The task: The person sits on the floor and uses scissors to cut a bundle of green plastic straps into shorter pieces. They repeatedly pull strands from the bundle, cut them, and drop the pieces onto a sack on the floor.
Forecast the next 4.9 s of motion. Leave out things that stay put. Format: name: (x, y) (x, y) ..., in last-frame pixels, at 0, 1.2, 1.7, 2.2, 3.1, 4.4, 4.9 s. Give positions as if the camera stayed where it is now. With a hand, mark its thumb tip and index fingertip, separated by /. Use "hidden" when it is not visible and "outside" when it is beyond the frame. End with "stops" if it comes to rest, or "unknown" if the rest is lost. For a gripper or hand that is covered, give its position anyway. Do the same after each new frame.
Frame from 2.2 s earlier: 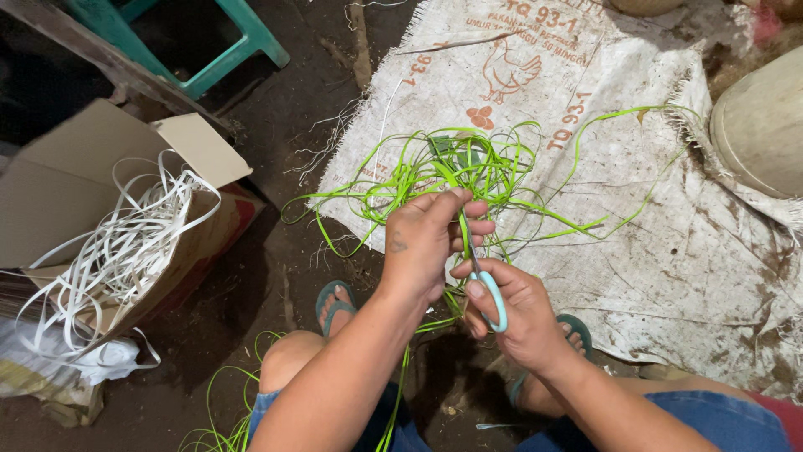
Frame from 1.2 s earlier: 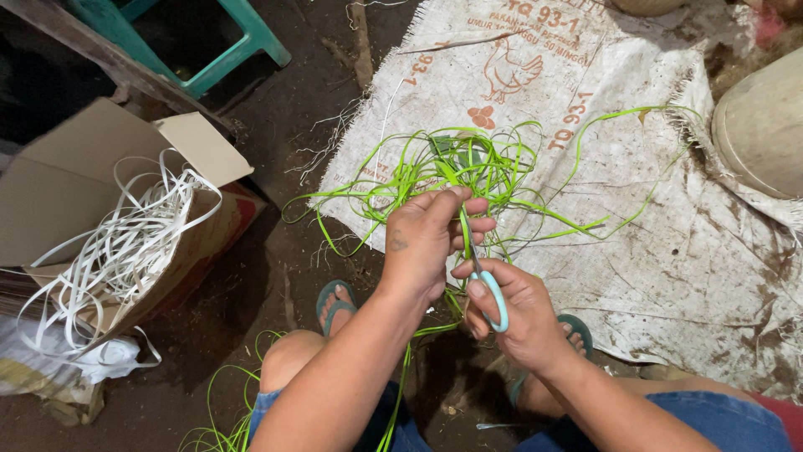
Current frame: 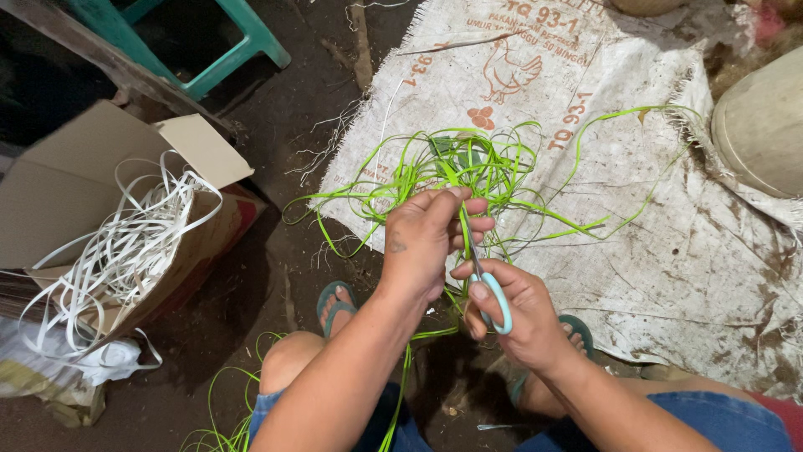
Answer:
scissors with light blue handles: (483, 280) (481, 282) (477, 282) (480, 278) (478, 281) (507, 252) (505, 253)
long green plastic strap: (463, 223) (463, 223) (457, 215) (463, 220) (458, 213) (500, 202) (496, 202)
right hand: (475, 287)/(455, 279) (472, 286)/(454, 280) (469, 287)/(451, 281) (471, 282)/(452, 278) (470, 287)/(453, 281) (503, 255)/(483, 251) (499, 256)/(479, 252)

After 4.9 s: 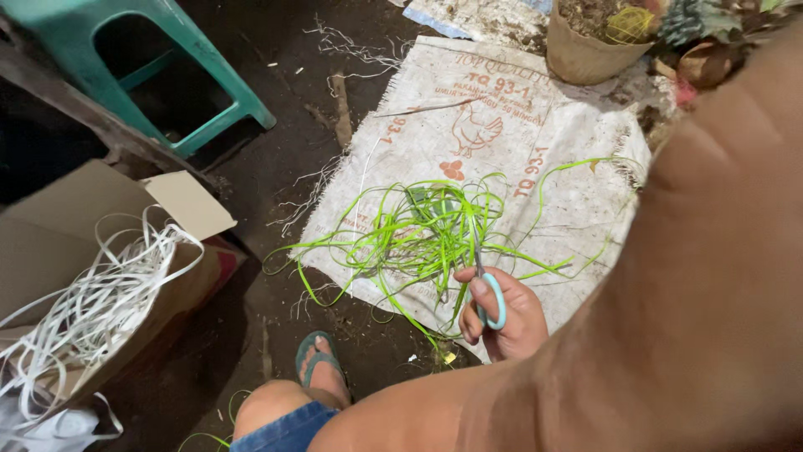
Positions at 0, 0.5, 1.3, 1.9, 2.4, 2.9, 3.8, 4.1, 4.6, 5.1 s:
scissors with light blue handles: (483, 279) (499, 271) (465, 305) (458, 299) stops
long green plastic strap: (472, 232) (487, 225) (440, 243) (439, 246) (439, 249) (442, 251) (442, 251) (434, 237) (438, 243) (437, 247)
right hand: (478, 281)/(460, 280) (494, 272)/(475, 269) (455, 313)/(444, 301) (449, 308)/(436, 296) stops

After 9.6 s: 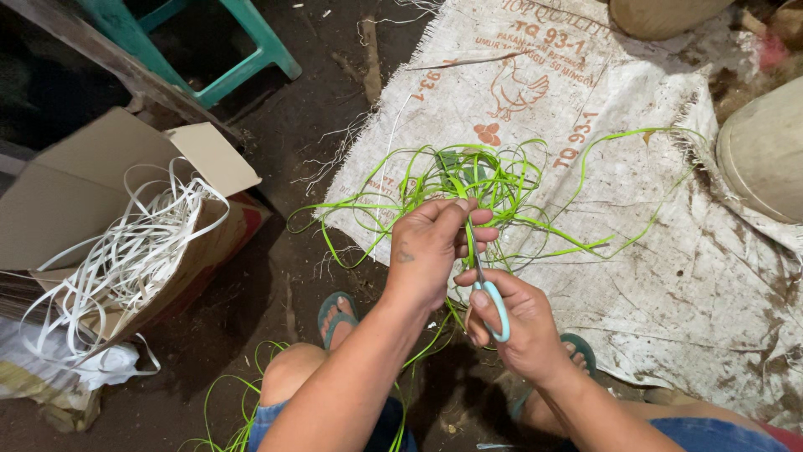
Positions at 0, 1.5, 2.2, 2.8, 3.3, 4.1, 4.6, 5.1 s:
long green plastic strap: (468, 232) (467, 229) (465, 225) (467, 229) (463, 224) (460, 218) (466, 224) (470, 228)
left hand: (462, 202)/(478, 204) (457, 198)/(474, 199) (457, 194)/(473, 196) (462, 197)/(476, 200) (455, 194)/(472, 194) (454, 186)/(468, 189) (457, 193)/(474, 195) (461, 201)/(477, 201)

